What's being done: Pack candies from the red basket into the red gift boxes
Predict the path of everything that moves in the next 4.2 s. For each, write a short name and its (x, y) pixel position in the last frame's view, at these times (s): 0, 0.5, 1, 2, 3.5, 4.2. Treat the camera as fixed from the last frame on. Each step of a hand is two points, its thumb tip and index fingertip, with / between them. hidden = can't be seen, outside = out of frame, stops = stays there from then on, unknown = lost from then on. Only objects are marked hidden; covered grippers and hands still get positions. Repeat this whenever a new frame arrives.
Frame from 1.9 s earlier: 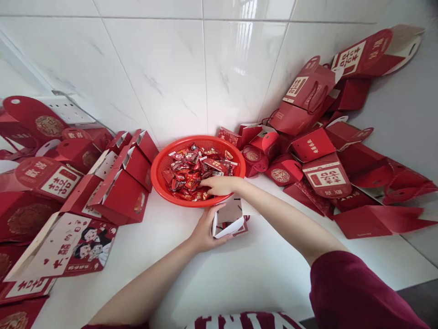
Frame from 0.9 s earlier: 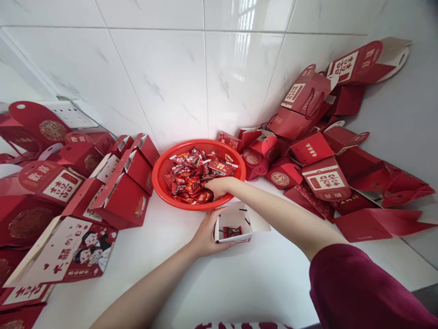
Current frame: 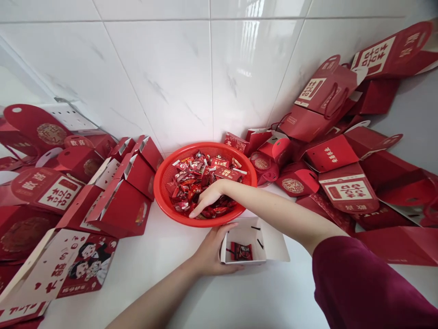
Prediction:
small red candy packet with round emblem: hidden hidden hidden hidden (228, 188) (240, 198)
right hand: (195, 220)/(205, 217) (210, 207)/(202, 203) (196, 182)/(201, 190) (195, 202)/(182, 202) (224, 183)/(222, 191) (253, 194)/(242, 194)

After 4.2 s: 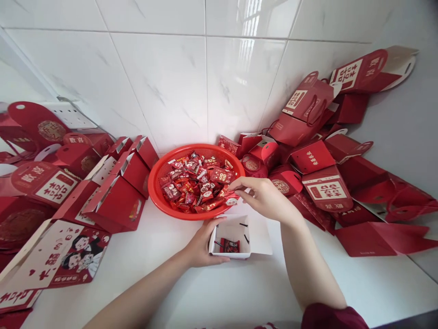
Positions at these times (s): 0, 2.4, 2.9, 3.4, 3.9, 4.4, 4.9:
red gift box with white interior: (231, 239) (233, 244) (233, 244) (233, 244) (212, 257) (207, 253) (210, 258)
small red candy packet with round emblem: (231, 198) (222, 251) stops

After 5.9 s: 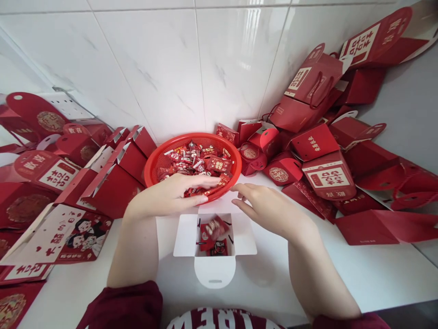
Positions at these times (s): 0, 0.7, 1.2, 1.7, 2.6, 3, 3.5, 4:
red snack packet with white ends: hidden hidden hidden hidden (221, 208) (212, 211) (211, 214) (209, 195)
left hand: (206, 194)/(218, 181) (219, 231)/(219, 233) (217, 243)/(224, 238) (180, 157)/(179, 151) (212, 203)/(203, 206) (218, 224)/(215, 232) (218, 229)/(230, 242) (205, 194)/(208, 197)
right hand: (237, 200)/(231, 193) (236, 204)/(235, 200) (237, 203)/(234, 197) (241, 204)/(237, 196) (224, 221)/(219, 218) (217, 224)/(231, 234) (214, 232)/(231, 244) (215, 200)/(222, 208)

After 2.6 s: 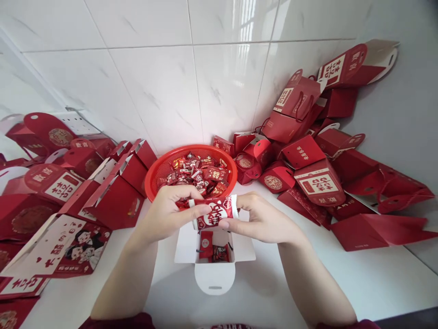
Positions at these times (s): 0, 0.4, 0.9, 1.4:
red snack packet with white ends: (216, 213) (208, 216) (208, 218) (206, 202)
left hand: (208, 209)/(201, 212) (213, 227)/(211, 235) (212, 231)/(224, 243) (202, 201)/(205, 203)
right hand: (219, 224)/(215, 222) (213, 228)/(225, 237) (210, 234)/(225, 246) (211, 206)/(218, 213)

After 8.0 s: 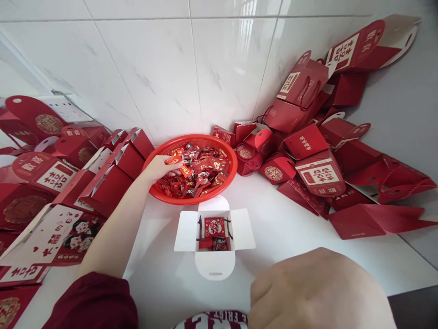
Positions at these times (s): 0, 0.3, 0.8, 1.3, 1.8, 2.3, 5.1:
left hand: (184, 165)/(181, 165) (185, 169)/(183, 160) (181, 162)/(182, 155) (177, 182)/(179, 179) (182, 186)/(181, 183) (186, 180)/(185, 177) (213, 263)/(209, 218)
right hand: outside outside outside (226, 272)/(218, 261) (223, 218)/(222, 213) (220, 216)/(220, 210) (227, 295)/(226, 237)

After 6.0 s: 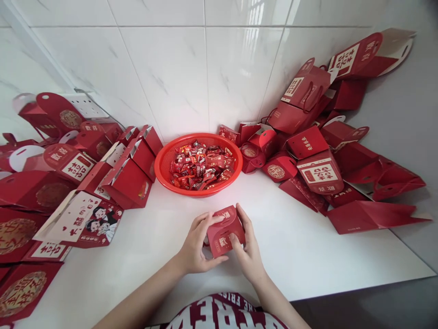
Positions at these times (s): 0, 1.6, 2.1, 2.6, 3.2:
red gift box with white interior: (225, 231) hidden hidden (75, 128) (65, 105)
right hand: (234, 232)/(240, 208) (225, 241)/(220, 224) (224, 239)/(219, 223) (225, 240)/(220, 223) (262, 177)/(259, 167)

